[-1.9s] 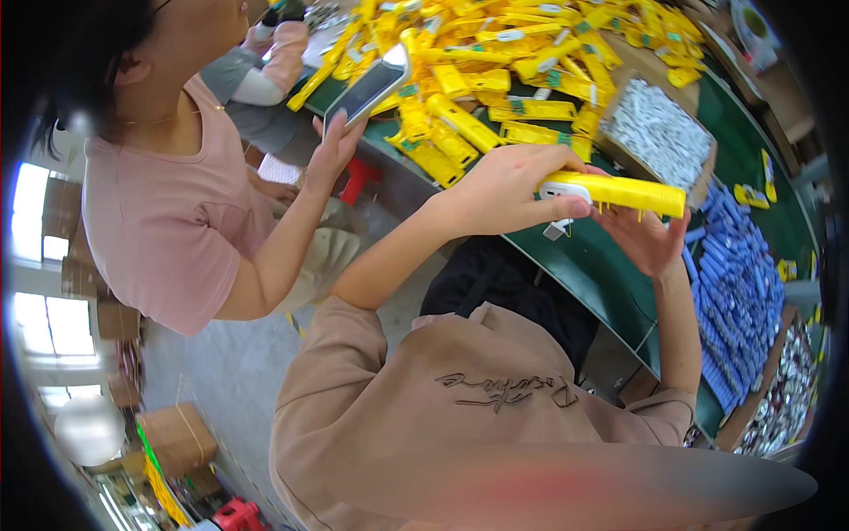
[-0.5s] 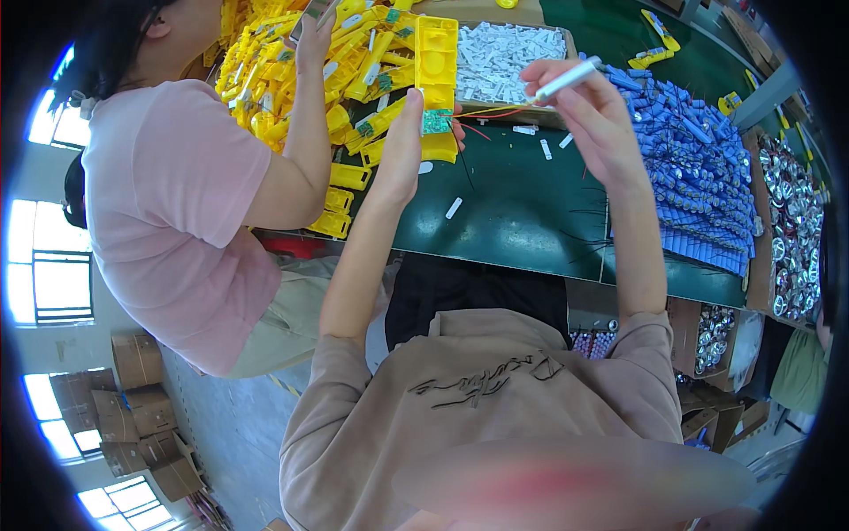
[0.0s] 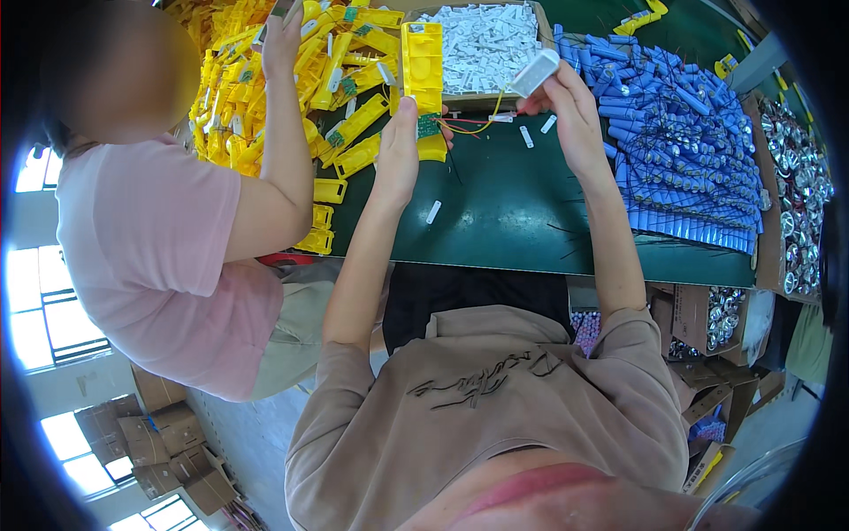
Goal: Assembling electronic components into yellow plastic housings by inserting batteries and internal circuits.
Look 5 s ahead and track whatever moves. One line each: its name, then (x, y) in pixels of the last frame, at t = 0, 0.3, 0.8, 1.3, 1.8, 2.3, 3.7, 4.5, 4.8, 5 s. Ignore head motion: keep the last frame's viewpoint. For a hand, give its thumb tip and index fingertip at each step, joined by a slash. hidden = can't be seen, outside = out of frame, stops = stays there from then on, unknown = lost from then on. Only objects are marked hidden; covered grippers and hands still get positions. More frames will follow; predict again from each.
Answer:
yellow plastic housing with circuit board: (423, 90) (429, 93) (429, 102) (422, 102) (492, 123) (517, 149) (485, 137) (466, 125) (460, 113) (462, 101)
white wired light module: (535, 73) (537, 91) (549, 91) (532, 91) (530, 101) (531, 96) hidden hidden hidden hidden
left hand: (402, 97)/(443, 108) (410, 99)/(446, 112) (415, 111)/(445, 124) (403, 111)/(440, 120) (487, 145)/(477, 155) (501, 163)/(498, 177) (466, 144)/(481, 123) (461, 142)/(459, 117) (458, 128)/(458, 105) (453, 113)/(458, 96)
right hand: (543, 81)/(521, 73) (546, 96)/(519, 86) (533, 89)/(534, 68) (532, 84)/(528, 64) (538, 87)/(521, 77) (559, 80)/(517, 79) (489, 120)/(483, 93) (483, 119)/(480, 122) (475, 127)/(472, 130) (475, 130)/(479, 132)

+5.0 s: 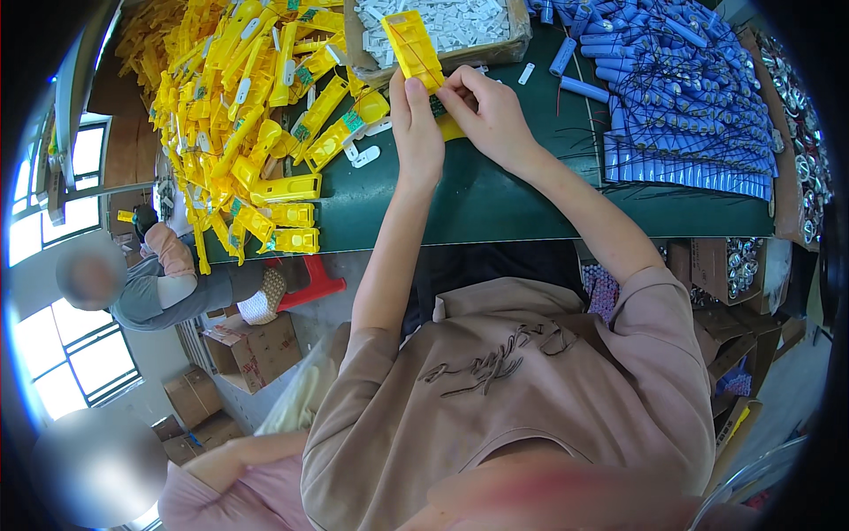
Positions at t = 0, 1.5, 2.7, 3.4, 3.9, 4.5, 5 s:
yellow plastic housing with circuit board: (419, 66) (421, 79) (438, 91) (389, 81) (400, 81) (426, 77) (422, 78)
blue cylindrical battery: (584, 89) (529, 111) (427, 76) (363, 68) (375, 69) (408, 77) (404, 74)
left hand: (412, 82)/(416, 61) (421, 101)/(419, 73) (439, 109)/(435, 77) (392, 93)/(393, 75) (399, 96)/(398, 77) (422, 110)/(406, 77) (420, 106)/(407, 76)
right hand: (440, 96)/(446, 96) (552, 122)/(521, 100) (430, 69)/(428, 40) (458, 36)/(431, 4) (440, 7)/(441, 3) (418, 46)/(406, 27) (418, 29)/(408, 15)

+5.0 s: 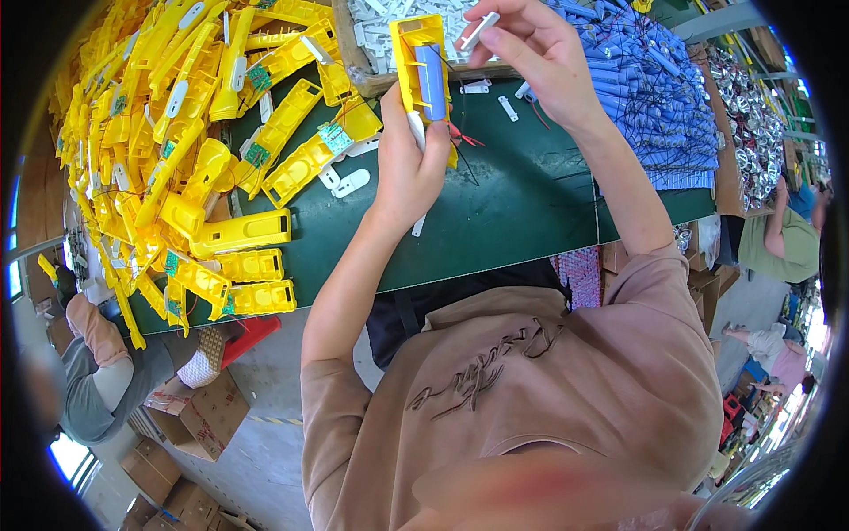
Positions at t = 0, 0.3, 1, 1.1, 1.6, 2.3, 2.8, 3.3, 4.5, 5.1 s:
yellow plastic housing with circuit board: (423, 88) (427, 88) (436, 97) (441, 98) (439, 105) outside outside outside outside hidden
blue cylindrical battery: (431, 82) (435, 84) (446, 89) (451, 91) (441, 83) hidden hidden hidden hidden hidden
small white plastic strip: (479, 32) (476, 35) (438, 33) (442, 36) (437, 32) hidden hidden hidden hidden hidden
yellow plastic housing with circuit board: (232, 64) (232, 64) (232, 64) (232, 64) (232, 64) (232, 64) (213, 58) (133, 30) (314, 33) (397, 68)
white wired light module: hidden hidden hidden hidden hidden hidden hidden (249, 40) (520, 143) (524, 102)
left hand: (431, 122)/(417, 85) (436, 123)/(422, 88) (442, 130)/(432, 89) (447, 134)/(440, 92) (448, 128)/(448, 94) (296, 77)/(284, 33) (257, 46)/(229, 27) unknown
right hand: (480, 34)/(462, 13) (483, 33)/(479, 29) (450, 40)/(463, 35) (454, 41)/(464, 36) (467, 39)/(448, 20) outside outside outside (509, 104)/(465, 81) (511, 73)/(496, 72)

